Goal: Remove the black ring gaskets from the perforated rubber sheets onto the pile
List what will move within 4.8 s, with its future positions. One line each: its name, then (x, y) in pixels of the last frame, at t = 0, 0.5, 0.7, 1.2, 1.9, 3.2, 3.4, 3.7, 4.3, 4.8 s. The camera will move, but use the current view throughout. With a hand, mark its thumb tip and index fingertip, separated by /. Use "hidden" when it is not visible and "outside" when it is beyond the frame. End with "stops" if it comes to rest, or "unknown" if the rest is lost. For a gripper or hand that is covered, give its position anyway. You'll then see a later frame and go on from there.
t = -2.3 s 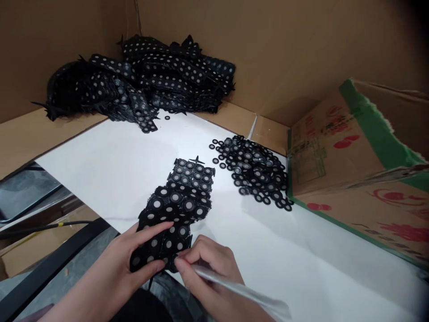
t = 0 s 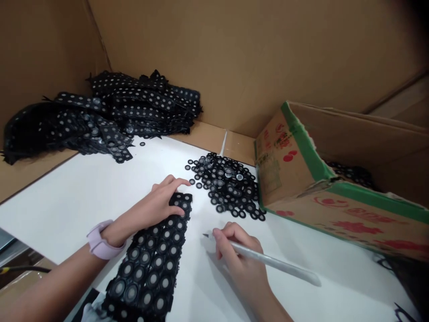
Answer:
black perforated rubber gasket sheet: (153, 258) (162, 254) (164, 252) (163, 254) (167, 255) (165, 257) (165, 257) (165, 257) (167, 255) (172, 258)
silver pen-shaped tool: (261, 258) (249, 258) (249, 259) (246, 260) (238, 256) (222, 264) (237, 267) (230, 272) (215, 270) (222, 270)
left hand: (181, 206)/(190, 187) (191, 213)/(199, 223) (194, 217)/(202, 220) (196, 228)/(204, 219) (196, 227)/(207, 218) (195, 218)/(201, 216) (194, 215)/(200, 213) (194, 217)/(200, 214) (198, 220)/(202, 218) (177, 230)/(188, 214)
right hand: (215, 230)/(222, 254) (208, 230)/(209, 233) (205, 230)/(207, 233) (204, 230)/(205, 234) (201, 226)/(200, 232) (195, 233)/(192, 237) (206, 239)/(207, 255) (199, 242)/(198, 257) (192, 237)/(187, 245) (193, 238)/(191, 245)

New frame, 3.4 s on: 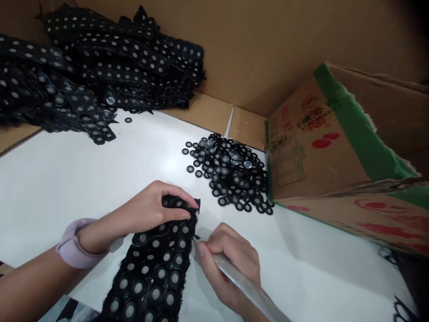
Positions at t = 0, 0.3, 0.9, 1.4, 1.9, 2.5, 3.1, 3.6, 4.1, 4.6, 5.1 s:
black perforated rubber gasket sheet: (154, 265) (154, 265) (156, 264) (163, 265) (158, 267) (157, 275) (158, 268) (160, 271) (164, 290) (175, 287) (161, 267)
silver pen-shaped tool: (245, 285) (235, 290) (216, 281) (224, 282) (225, 285) (203, 289) (246, 290) (209, 281) (258, 318) outside outside
left hand: (191, 212)/(198, 209) (191, 213)/(198, 210) (196, 218)/(201, 216) (170, 229)/(184, 210) (175, 225)/(187, 218) (175, 220)/(190, 226) (153, 228)/(166, 212) (151, 246)/(161, 225) (154, 284)/(160, 218) (167, 285)/(208, 295) (180, 252)/(185, 229)
right hand: (205, 243)/(206, 266) (197, 246)/(195, 267) (188, 238)/(181, 248) (190, 239)/(186, 249) (187, 242)/(183, 251) (181, 232)/(179, 249) (197, 243)/(196, 255) (184, 241)/(195, 247) (203, 284)/(238, 279) (201, 260)/(227, 269) (245, 274)/(221, 254)

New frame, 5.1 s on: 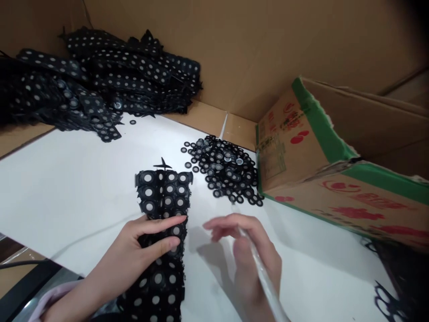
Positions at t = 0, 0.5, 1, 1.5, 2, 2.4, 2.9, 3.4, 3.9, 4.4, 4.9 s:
black perforated rubber gasket sheet: (161, 246) (165, 241) (166, 239) (172, 242) (167, 239) (167, 241) (170, 242) (172, 242) (167, 248) (165, 244) (167, 243)
silver pen-shaped tool: (261, 270) (222, 273) (221, 272) (209, 275) (227, 278) (227, 278) (209, 277) (222, 270) (251, 273) (234, 287) (219, 286)
left hand: (178, 234)/(183, 216) (175, 236)/(187, 217) (175, 238)/(187, 214) (180, 253)/(189, 220) (179, 242)/(182, 204) (179, 245)/(184, 205) (179, 247)/(188, 209) (172, 241)/(171, 203) (180, 246)/(183, 227) (177, 239)/(184, 226) (178, 247)/(182, 223)
right hand: (231, 231)/(214, 224) (191, 248)/(195, 259) (186, 242)/(191, 255) (184, 236)/(187, 254) (198, 246)/(205, 272) (197, 244)/(203, 271) (186, 242)/(189, 269) (197, 226)/(193, 245) (196, 227)/(199, 254) (201, 246)/(207, 282) (196, 248)/(199, 281)

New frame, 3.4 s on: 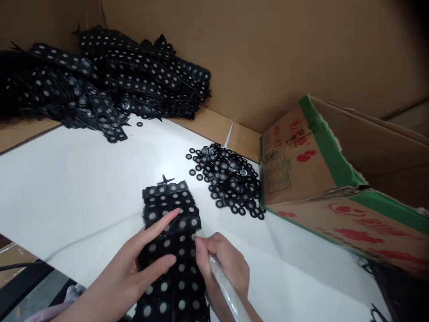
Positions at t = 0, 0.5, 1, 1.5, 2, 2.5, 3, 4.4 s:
black perforated rubber gasket sheet: (174, 252) (168, 258) (167, 254) (169, 253) (172, 254) (170, 253) (169, 258) (174, 267)
silver pen-shaped tool: (225, 286) (256, 294) (237, 306) (223, 305) (207, 304) (245, 302) (236, 314) outside
left hand: (174, 252)/(175, 211) (182, 257)/(186, 236) (180, 250)/(186, 236) (180, 258)/(185, 232) (180, 262)/(185, 240) (178, 260)/(180, 223) (183, 269)/(185, 248) (189, 279)/(191, 228)
right hand: (200, 238)/(196, 257) (201, 240)/(202, 267) (205, 259)/(209, 298) (199, 261)/(201, 297) (194, 263)/(193, 305) (201, 260)/(210, 292) (207, 269)/(208, 308) (211, 273)/(213, 319)

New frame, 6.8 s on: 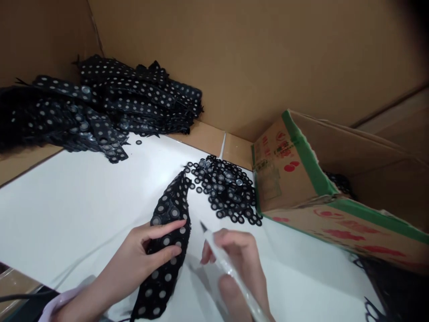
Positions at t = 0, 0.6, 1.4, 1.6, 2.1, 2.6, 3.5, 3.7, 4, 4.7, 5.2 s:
black perforated rubber gasket sheet: (166, 241) (168, 240) (173, 245) (171, 243) (169, 241) (172, 242) (172, 237) (167, 236) (168, 237) (169, 239) (169, 233)
silver pen-shaped tool: (233, 274) (217, 284) (209, 289) (234, 282) (220, 287) (208, 286) (245, 254) (263, 263) (229, 285) (221, 283) (210, 280)
left hand: (181, 242)/(185, 220) (181, 242)/(185, 221) (186, 263)/(191, 228) (180, 256)/(185, 214) (181, 252)/(179, 205) (182, 257)/(179, 208) (181, 245)/(186, 230) (177, 233)/(183, 230) (181, 248)/(182, 235) (184, 257)/(187, 227) (181, 248)/(183, 222)
right hand: (226, 270)/(215, 243) (198, 255)/(203, 277) (190, 246)/(192, 265) (205, 247)/(214, 274) (200, 253)/(207, 279) (191, 252)/(195, 273) (207, 228)/(218, 252) (219, 232)/(229, 260) (199, 252)/(205, 277) (192, 251)/(198, 271) (191, 243)/(192, 263)

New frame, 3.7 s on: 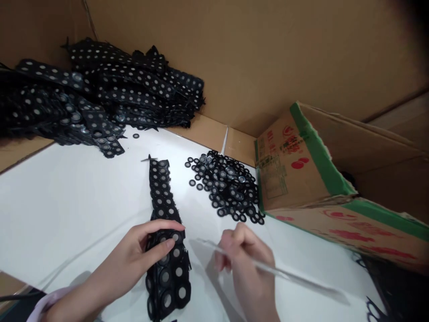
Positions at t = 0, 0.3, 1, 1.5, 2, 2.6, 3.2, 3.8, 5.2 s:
black perforated rubber gasket sheet: (165, 236) (166, 237) (167, 239) (167, 233) (165, 230) (158, 235) (157, 243) (158, 241) (152, 237)
silver pen-shaped tool: (269, 268) (232, 291) (223, 288) (211, 285) (222, 286) (230, 264) (232, 298) (207, 301) (214, 304)
left hand: (175, 234)/(182, 230) (180, 249)/(181, 234) (183, 258)/(187, 226) (179, 248)/(182, 220) (174, 239)/(176, 219) (169, 258)/(171, 244) (170, 272)/(171, 228) (172, 265)/(177, 222) (166, 266)/(166, 240)
right hand: (221, 233)/(231, 263) (199, 254)/(205, 281) (192, 253)/(198, 274) (191, 244)/(191, 266) (190, 243)/(189, 261) (189, 235)/(199, 259) (193, 266)/(206, 295) (183, 263)/(190, 292) (183, 271)/(195, 299)

